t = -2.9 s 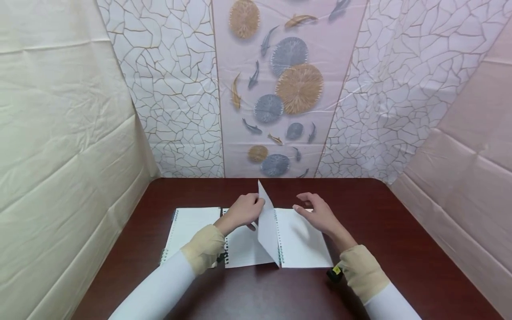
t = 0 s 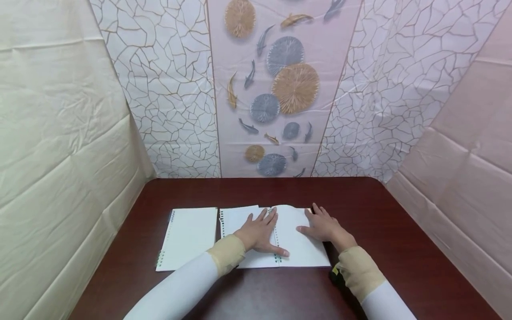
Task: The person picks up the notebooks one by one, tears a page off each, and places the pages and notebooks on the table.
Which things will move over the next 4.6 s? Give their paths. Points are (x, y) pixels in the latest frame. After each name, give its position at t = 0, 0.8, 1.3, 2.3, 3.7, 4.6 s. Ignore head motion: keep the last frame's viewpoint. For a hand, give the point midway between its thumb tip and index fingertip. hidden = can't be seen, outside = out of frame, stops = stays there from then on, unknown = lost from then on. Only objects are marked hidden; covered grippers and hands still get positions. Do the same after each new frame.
right hand: (306, 218) (311, 211) (311, 205) (314, 207) (321, 233) (325, 238)

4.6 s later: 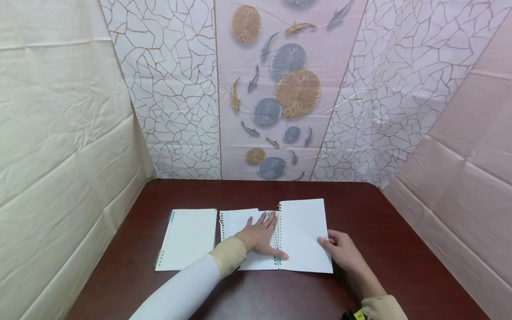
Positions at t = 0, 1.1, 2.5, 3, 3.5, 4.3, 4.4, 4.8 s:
white perforated notebook page: (305, 236) (327, 230) (344, 234) stops
right hand: (324, 240) (344, 232) (364, 236) (334, 205) (303, 232) stops

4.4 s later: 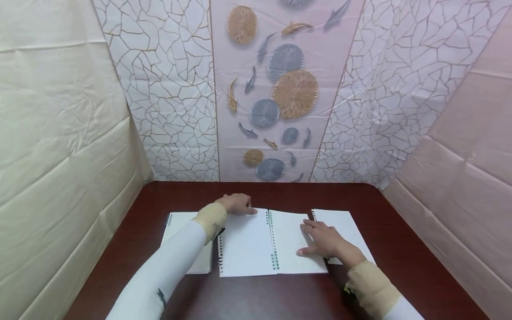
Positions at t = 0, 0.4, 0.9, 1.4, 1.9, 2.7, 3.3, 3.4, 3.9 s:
spiral notebook with pale blue cover: (272, 242) (273, 242) (275, 242) (276, 242) (293, 241) (297, 244) (296, 242) (297, 243) hidden
left hand: (257, 210) (240, 206) (246, 210) (247, 211) (284, 200) (319, 220) (321, 230) (321, 230) unknown

